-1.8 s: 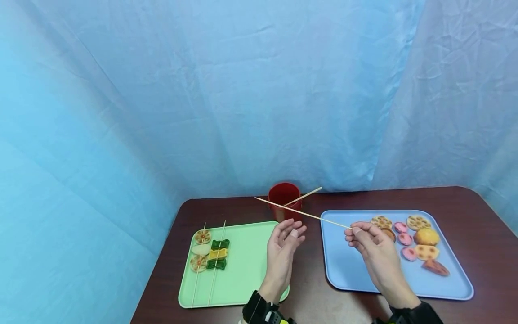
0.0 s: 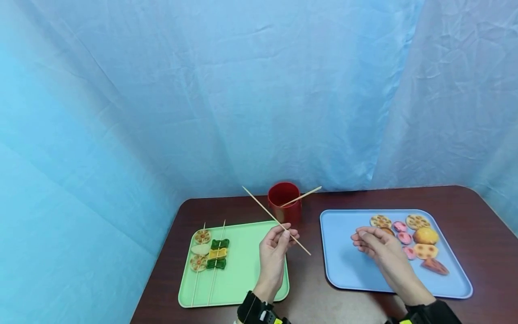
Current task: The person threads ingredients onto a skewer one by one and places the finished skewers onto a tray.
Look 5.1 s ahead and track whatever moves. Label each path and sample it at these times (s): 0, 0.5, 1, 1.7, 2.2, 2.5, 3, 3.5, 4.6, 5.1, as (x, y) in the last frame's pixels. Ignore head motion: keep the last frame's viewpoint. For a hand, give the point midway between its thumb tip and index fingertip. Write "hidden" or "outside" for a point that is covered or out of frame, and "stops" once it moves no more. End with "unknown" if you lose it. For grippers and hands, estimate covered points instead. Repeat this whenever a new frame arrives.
bamboo skewer: (277, 221) (280, 216) (287, 227) (291, 228) (290, 228) (292, 231) (300, 237) (309, 248) (318, 247) (320, 248)
lotus root slice: (387, 256) (387, 256) (387, 256) (386, 254) (387, 258) (385, 254) (370, 238) (360, 234) (355, 219) (352, 223)
left hand: (291, 228) (287, 232) (284, 239) (286, 242) (285, 243) (287, 244) (294, 250) (301, 259) (305, 261) (307, 261)
right hand: (357, 228) (378, 231) (383, 248) (384, 252) (382, 253) (378, 245) (369, 228) (360, 223) (360, 213) (357, 214)

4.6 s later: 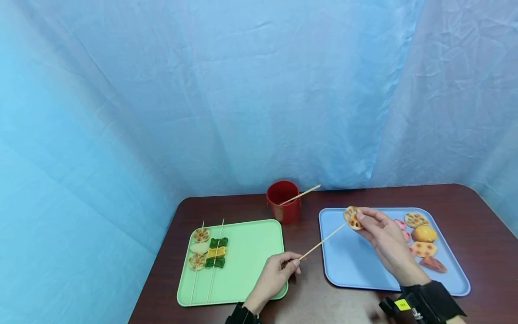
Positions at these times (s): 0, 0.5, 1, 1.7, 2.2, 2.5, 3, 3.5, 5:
bamboo skewer: (316, 246) (319, 246) (320, 244) (327, 237) (327, 234) (328, 234) (323, 233) (322, 236) (318, 237)
lotus root slice: (354, 218) (350, 221) (344, 225) (330, 233) (322, 241) (322, 242) (316, 242) (314, 245) (312, 246)
left hand: (304, 260) (305, 260) (308, 259) (317, 252) (318, 251) (318, 252) (313, 252) (311, 254) (308, 256)
right hand: (359, 211) (355, 212) (349, 217) (336, 225) (327, 232) (327, 232) (368, 220) (384, 225) (379, 235)

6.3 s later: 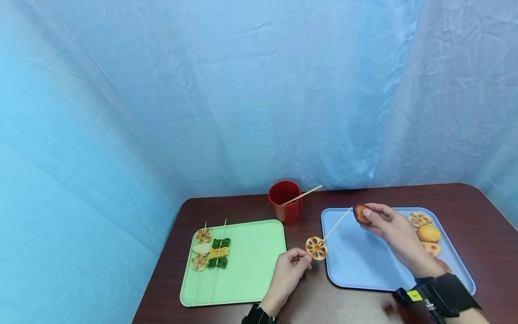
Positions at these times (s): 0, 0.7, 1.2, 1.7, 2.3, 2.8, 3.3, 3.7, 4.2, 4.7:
brown mushroom cap: (363, 214) (359, 212) (357, 212) (356, 213) (354, 215) (354, 216) (338, 228) (336, 231) (335, 234) (328, 233)
right hand: (365, 207) (360, 205) (360, 205) (358, 206) (356, 210) (355, 212) (339, 227) (336, 229) (336, 228) (364, 209)

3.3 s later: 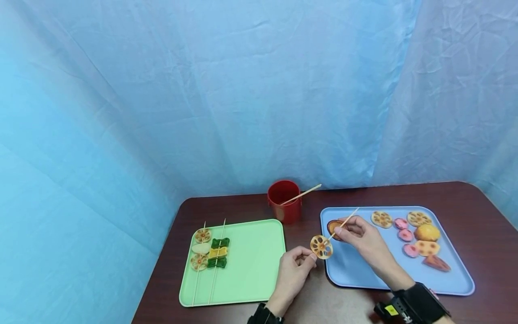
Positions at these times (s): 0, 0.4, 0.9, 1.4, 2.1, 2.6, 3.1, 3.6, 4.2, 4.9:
bamboo skewer: (329, 238) (330, 239) (329, 239) (322, 238) (320, 237) (320, 238) (320, 238) (319, 238) (318, 238) (324, 243)
lotus root slice: (321, 247) (322, 248) (321, 248) (314, 247) (313, 246) (313, 246) (313, 247) (312, 246) (311, 247) (315, 252)
brown mushroom cap: (338, 228) (335, 230) (334, 233) (327, 233) (326, 232) (325, 232) (326, 232) (325, 233) (324, 233) (329, 238)
lotus root slice: hidden hidden hidden hidden (380, 219) (380, 219) (380, 217) (377, 219) (377, 222) (366, 215)
left hand: (318, 256) (318, 256) (318, 257) (312, 257) (309, 256) (309, 256) (309, 256) (309, 256) (307, 257) (310, 260)
right hand: (338, 226) (335, 228) (336, 227) (363, 209) (377, 205) (380, 212) (379, 214) (375, 216) (373, 219) (366, 207)

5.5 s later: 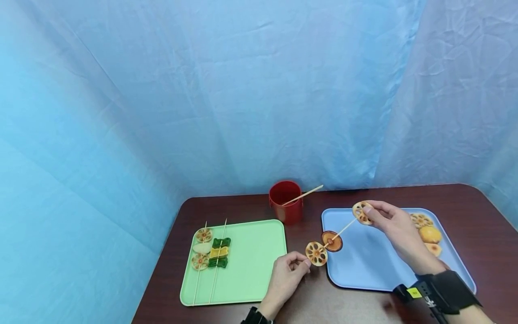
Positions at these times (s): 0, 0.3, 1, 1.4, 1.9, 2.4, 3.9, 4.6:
bamboo skewer: (326, 245) (326, 245) (325, 243) (324, 244) (323, 244) (322, 244) (271, 251) (240, 255)
lotus root slice: (316, 254) (317, 254) (316, 252) (315, 251) (314, 251) (314, 251) (264, 259) (239, 259)
brown mushroom cap: (332, 241) (332, 240) (331, 238) (331, 237) (330, 238) (328, 239) (276, 245) (243, 241)
lotus root slice: (363, 212) (358, 216) (347, 223) (345, 224) (342, 226) (340, 226) (286, 231) (246, 226)
left hand: (312, 262) (312, 262) (312, 261) (312, 260) (311, 259) (309, 259) (261, 269) (242, 271)
right hand: (365, 205) (360, 206) (351, 213) (348, 217) (344, 222) (342, 222) (352, 216) (353, 216)

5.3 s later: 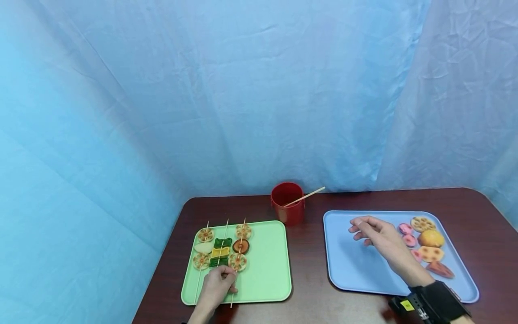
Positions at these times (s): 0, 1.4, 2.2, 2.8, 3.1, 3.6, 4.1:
bamboo skewer: (305, 197) (305, 197) (304, 197) (316, 197) (328, 202) (317, 206) (294, 218)
left hand: (239, 273) (293, 243) (295, 247) (295, 247) (296, 246) (301, 232) (310, 222)
right hand: (353, 219) (334, 208) (320, 193) (348, 195) (367, 204) (366, 213) (345, 226)

